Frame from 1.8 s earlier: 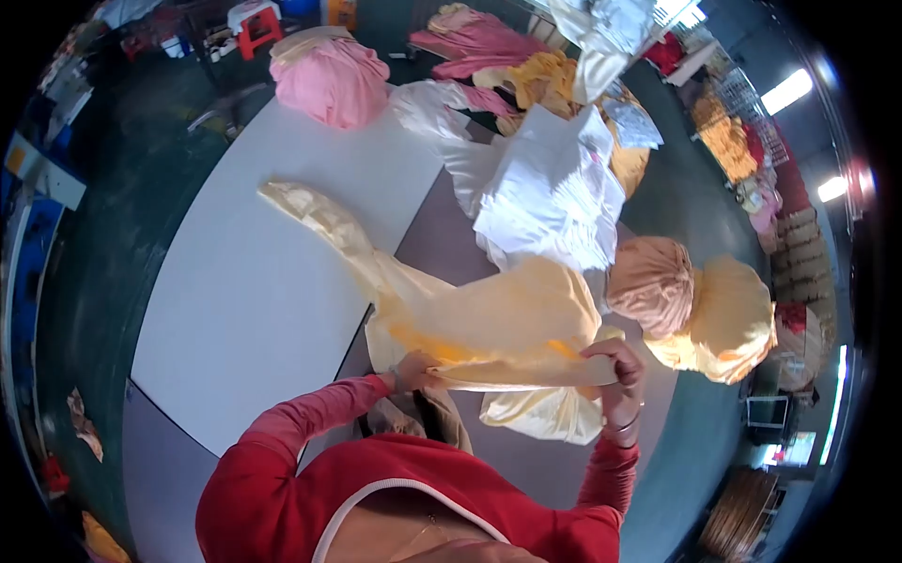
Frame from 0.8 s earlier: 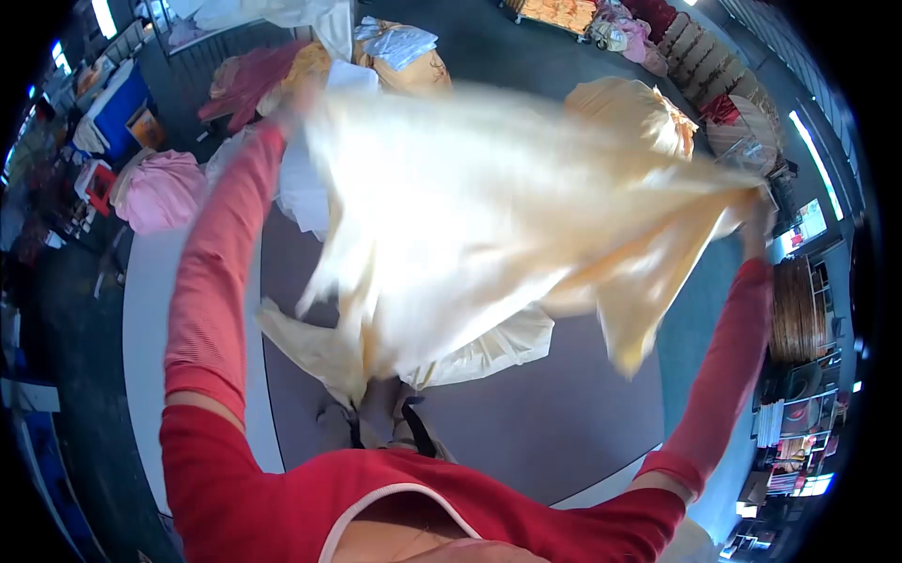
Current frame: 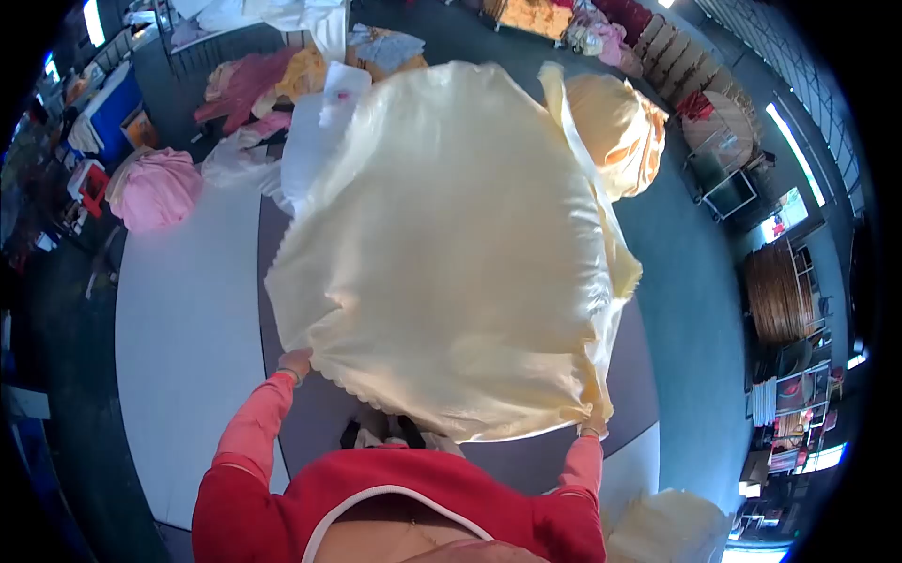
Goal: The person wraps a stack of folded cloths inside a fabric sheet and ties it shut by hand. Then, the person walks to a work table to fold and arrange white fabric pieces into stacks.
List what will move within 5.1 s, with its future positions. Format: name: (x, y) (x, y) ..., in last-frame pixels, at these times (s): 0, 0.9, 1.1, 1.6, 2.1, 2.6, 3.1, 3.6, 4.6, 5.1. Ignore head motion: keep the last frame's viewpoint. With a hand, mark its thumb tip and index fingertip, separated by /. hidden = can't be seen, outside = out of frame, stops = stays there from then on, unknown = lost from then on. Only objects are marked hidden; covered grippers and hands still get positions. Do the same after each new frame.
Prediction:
pale yellow satin sheet: (458, 253) (472, 286) (529, 176) (470, 243) (478, 278) (472, 302) (461, 295) (439, 292) (261, 280) hidden
left hand: (308, 355)/(311, 353) (357, 243)/(357, 244) (342, 93)/(344, 79) (283, 318)/(287, 316) (312, 348)/(312, 347) (316, 363)/(312, 364) (316, 378)/(321, 377) (258, 375)/(263, 370) (123, 412)/(127, 412) (147, 457)/(150, 459)
right hand: (585, 413)/(591, 412) (636, 317)/(633, 313) (756, 228)/(752, 215) (599, 367)/(597, 359) (567, 389)/(568, 383) (553, 400)/(548, 400) (554, 386)/(551, 381) (521, 381)/(520, 381) (271, 318)/(273, 316) (100, 295)/(101, 295)

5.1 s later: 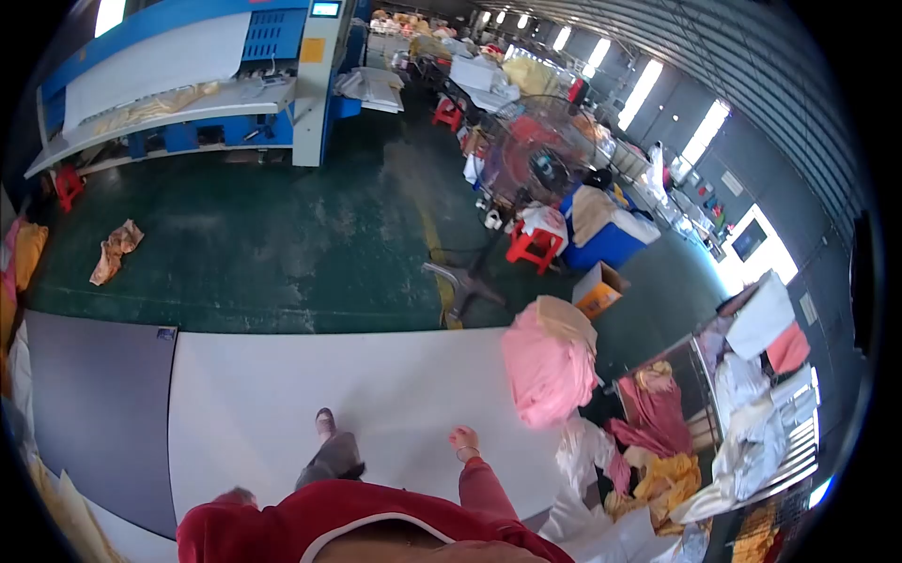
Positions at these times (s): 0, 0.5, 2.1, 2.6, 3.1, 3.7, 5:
folded white cloth: hidden hidden (493, 106) (493, 106) (493, 106) (493, 103) (485, 56)
left hand: (253, 498)/(251, 493) (313, 279)/(314, 283) (390, 141)/(389, 142) (403, 128)/(401, 128) (453, 106)/(452, 107) (482, 102)/(481, 104) (467, 50)/(469, 52)
right hand: (454, 432)/(453, 429) (445, 371)/(447, 376) (463, 158)/(464, 159) (460, 144)/(459, 146) (481, 119)/(481, 121) (493, 105)/(493, 107) (502, 57)/(505, 57)

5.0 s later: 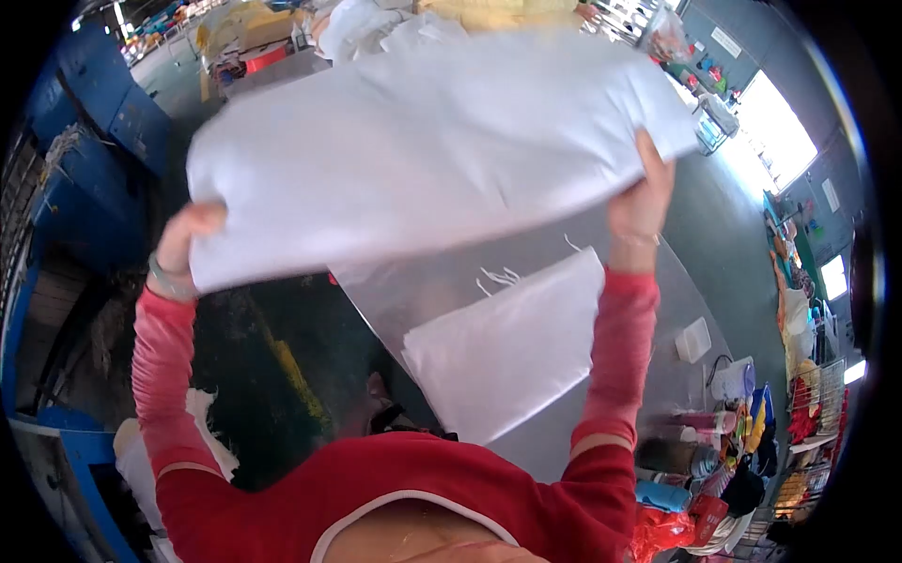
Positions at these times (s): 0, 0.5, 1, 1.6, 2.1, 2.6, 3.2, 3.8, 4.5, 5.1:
folded white cloth: (437, 155) (340, 111) stops
folded white cloth: (507, 345) (507, 345) (507, 345) (505, 332) (424, 253) stops
left hand: (214, 217)/(243, 201) (263, 147)/(261, 166) (326, 270)/(326, 276) (407, 337)/(399, 318) (317, 260)/(309, 253) (327, 446)/(326, 452) outside outside outside outside
right hand: (641, 135)/(648, 112) (439, 86)/(456, 90) (558, 281)/(565, 277) (560, 344)/(573, 347) (479, 262)/(502, 264) (393, 360)/(391, 334) (300, 535)/(294, 526) outside outside unknown

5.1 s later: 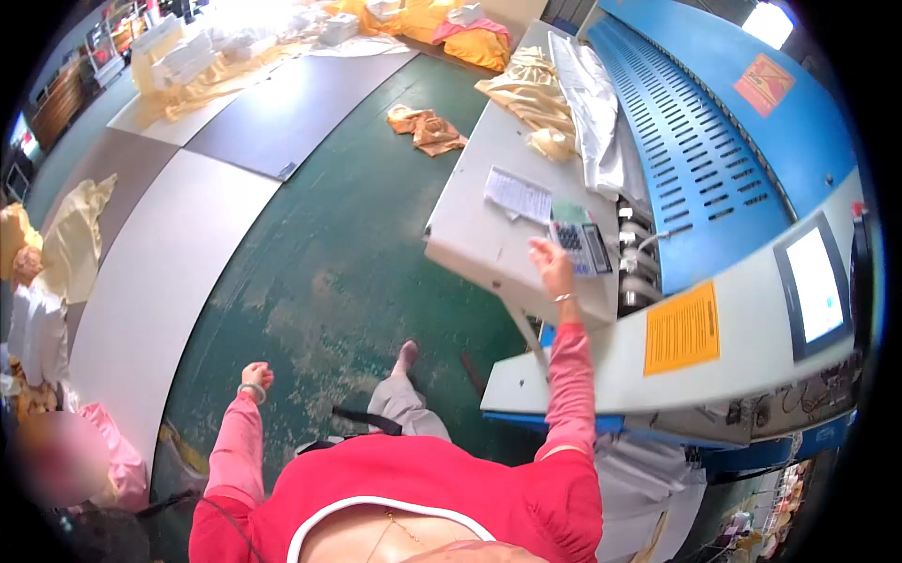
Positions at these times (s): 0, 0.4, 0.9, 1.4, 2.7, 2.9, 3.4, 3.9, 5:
large white sheet: (592, 113) (591, 113) (593, 101) (554, 95) (554, 121) (554, 121) (554, 121) (554, 121) hidden
folded white cloth: hidden hidden hidden hidden hidden hidden (610, 541) (610, 541) (613, 562)
left hand: (265, 367)/(265, 366) (309, 324)/(310, 325) (300, 318)/(301, 319) (281, 316)/(283, 317) (264, 323)/(264, 325) (291, 234)/(298, 238) unknown
right hand: (532, 252)/(532, 242) (575, 177)/(583, 174) (562, 69)/(562, 69) (521, 118)/(520, 116) (403, 87)/(392, 85) (438, 24)/(410, 49) unknown

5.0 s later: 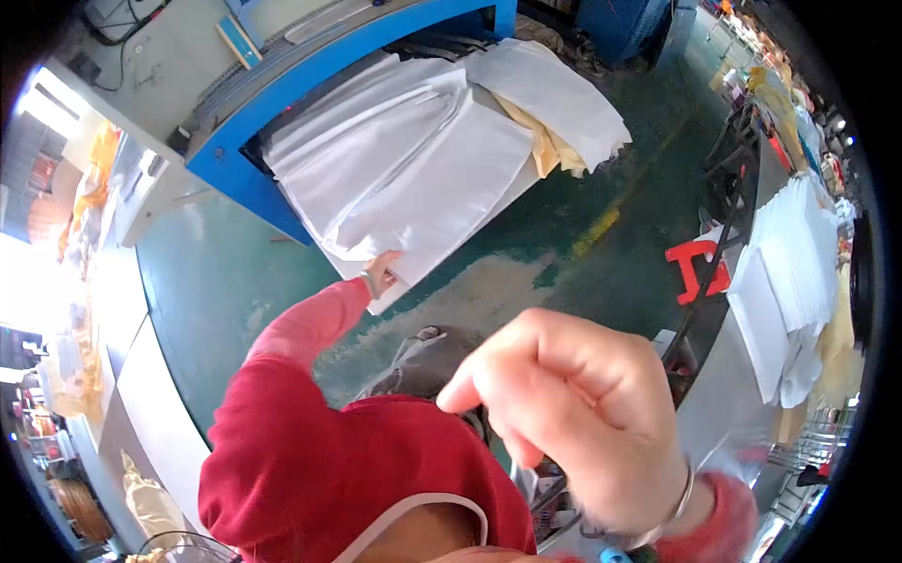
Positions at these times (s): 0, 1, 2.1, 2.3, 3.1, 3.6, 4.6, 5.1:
folded white cloth: (757, 321) (757, 321) (762, 323) (756, 322) (822, 264) (816, 246) stops
folded white cloth: (444, 190) (703, 329) (697, 405) (697, 405) (697, 405) (697, 405) (726, 364) (752, 334)
left hand: (394, 252)/(394, 255) (644, 220)/(643, 227) (750, 288)/(741, 295) (751, 293)/(746, 296) (801, 165)/(803, 167) (805, 195)/(803, 198) (745, 281)/(743, 281) (754, 272)/(761, 270)
right hand: (499, 342)/(474, 376) (760, 398)/(761, 396) (760, 375)/(759, 380) (766, 369)/(761, 370) unknown

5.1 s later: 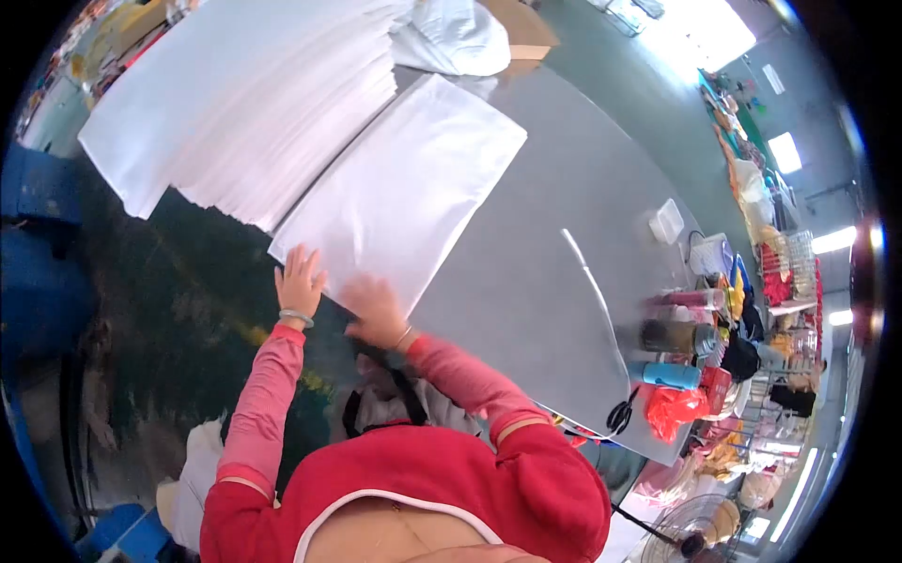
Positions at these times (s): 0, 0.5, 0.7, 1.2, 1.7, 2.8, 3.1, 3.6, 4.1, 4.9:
black cable: hidden hidden hidden (759, 318) (729, 315) (801, 270) (803, 203) (801, 182) (805, 191) (824, 256)
left hand: (312, 272)/(303, 249) (355, 282)/(340, 261) (440, 300)/(428, 273) (465, 311)/(446, 282) (461, 313)/(438, 278) (453, 315)/(429, 278) (450, 310)/(430, 278) (392, 230)/(385, 217) (427, 312)/(415, 288) (419, 324)/(403, 294)
right hand: (362, 319)/(359, 286) (484, 334)/(480, 323) (556, 349)/(550, 341) (752, 342)/(752, 336) (721, 312)/(719, 313) (799, 266)/(806, 266) (802, 201)/(807, 194) (788, 181)/(794, 173) (790, 189)/(794, 182) (822, 254)/(825, 252)

